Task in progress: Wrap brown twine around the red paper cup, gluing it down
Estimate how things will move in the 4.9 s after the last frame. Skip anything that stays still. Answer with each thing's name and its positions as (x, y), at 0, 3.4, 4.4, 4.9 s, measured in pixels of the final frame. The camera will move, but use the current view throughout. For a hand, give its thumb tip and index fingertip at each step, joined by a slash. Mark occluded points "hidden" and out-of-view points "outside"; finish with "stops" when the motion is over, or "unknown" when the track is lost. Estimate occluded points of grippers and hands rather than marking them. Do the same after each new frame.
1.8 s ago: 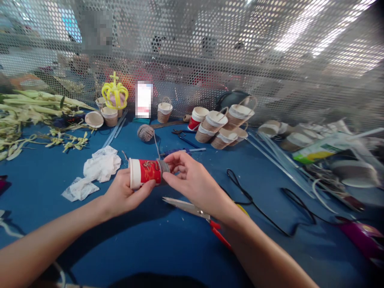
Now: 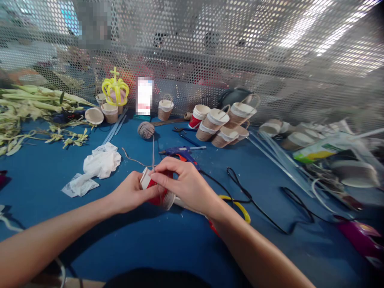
red paper cup: (158, 193) (145, 165) (146, 168) (146, 168)
blue hot glue gun: (181, 153) (197, 170) (201, 167) (202, 167)
brown twine strand: (154, 158) (151, 145) stops
left hand: (164, 187)/(152, 196) (147, 162)/(152, 170) (146, 172)/(141, 185) (146, 173)/(140, 186)
right hand: (154, 174)/(152, 178) (188, 177)/(197, 185) (197, 176)/(197, 186) (196, 174)/(196, 187)

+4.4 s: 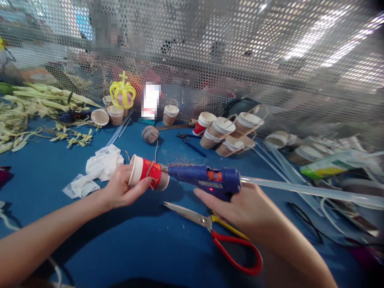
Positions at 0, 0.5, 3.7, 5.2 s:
red paper cup: (149, 174) (149, 174) (147, 169) (159, 193)
blue hot glue gun: (208, 178) (208, 179) (197, 189) (201, 166)
brown twine strand: (156, 152) (156, 152) (156, 152) (162, 162)
left hand: (149, 179)/(143, 191) (149, 180)/(142, 192) (147, 165)/(149, 176) (156, 204)/(147, 217)
right hand: (202, 187)/(201, 197) (201, 185)/(200, 199) (191, 196)/(191, 207) (169, 157)/(149, 179)

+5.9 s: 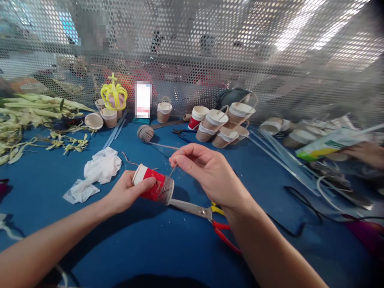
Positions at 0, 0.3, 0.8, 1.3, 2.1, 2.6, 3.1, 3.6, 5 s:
red paper cup: (154, 185) (154, 186) (156, 189) (156, 192) (155, 192) (154, 191) (153, 191) (153, 191) (146, 172)
brown twine strand: (174, 166) (177, 165) (177, 163) (173, 162) (168, 164) (169, 163) (161, 165) (161, 165) (150, 150)
left hand: (158, 179)/(155, 188) (156, 178)/(151, 188) (159, 182)/(155, 192) (160, 187)/(159, 197) (155, 192)/(144, 207) (154, 193)/(140, 208) (152, 193)/(140, 210) (153, 193)/(145, 204) (141, 160)/(149, 161)
right hand: (175, 157)/(175, 163) (178, 155)/(178, 162) (177, 153)/(178, 161) (173, 152)/(176, 160) (168, 160)/(169, 166) (169, 160)/(170, 166) (162, 168)/(164, 174) (160, 172)/(164, 177) (160, 169)/(164, 169)

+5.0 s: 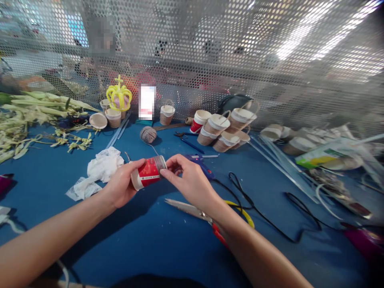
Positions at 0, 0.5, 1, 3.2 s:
blue hot glue gun: (198, 162) (198, 162) (198, 162) (196, 149)
left hand: (145, 160)/(152, 162) (148, 160)/(154, 161) (149, 156)/(155, 161) (151, 168)/(149, 185)
right hand: (163, 169)/(166, 170) (165, 167)/(167, 171) (167, 182)/(173, 186) (200, 163)/(201, 155)

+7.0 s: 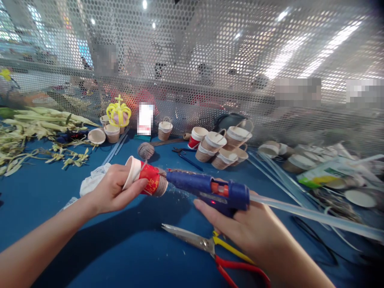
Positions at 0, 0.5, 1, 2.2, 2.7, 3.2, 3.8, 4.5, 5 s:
blue hot glue gun: (211, 190) (211, 191) (210, 197) (201, 204) (214, 194) (214, 188) (218, 187) (220, 191) (216, 194)
left hand: (144, 181)/(126, 198) (143, 175)/(124, 193) (143, 172)/(126, 189) (142, 166)/(131, 186) (145, 175)/(125, 193) (144, 185)/(126, 202) (144, 189)/(130, 204) (144, 185)/(128, 202) (145, 178)/(126, 196)
right hand: (203, 193)/(197, 204) (204, 195)/(197, 205) (202, 201)/(197, 209) (200, 205)/(191, 214) (202, 197)/(199, 207) (205, 193)/(205, 215) (204, 197)/(208, 214) (208, 202)/(207, 213) (207, 202)/(203, 217)

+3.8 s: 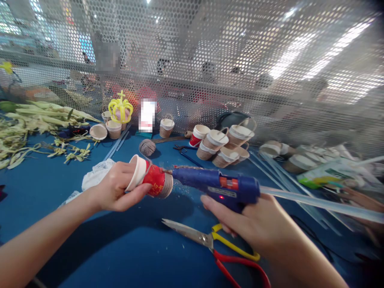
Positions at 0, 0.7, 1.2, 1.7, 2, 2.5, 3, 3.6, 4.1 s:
red paper cup: (152, 178) (151, 177) (151, 176) (150, 174) (149, 172) (146, 168) (142, 162) (158, 195) (161, 204)
blue hot glue gun: (220, 184) (222, 187) (218, 190) (214, 192) (209, 195) (220, 169) (189, 166) (187, 171) hidden
left hand: (146, 184)/(133, 198) (146, 180)/(131, 196) (148, 174)/(129, 190) (148, 171)/(127, 188) (147, 169)/(127, 184) (143, 162)/(129, 179) (138, 156)/(125, 172) (152, 198)/(135, 212) (159, 206)/(137, 217)
right hand: (205, 193)/(209, 210) (210, 198)/(208, 209) (209, 198)/(204, 212) (205, 198)/(203, 210) (201, 202)/(199, 211) (202, 184)/(210, 190) (187, 169)/(193, 178) (171, 166)/(157, 187) (168, 174)/(163, 179)

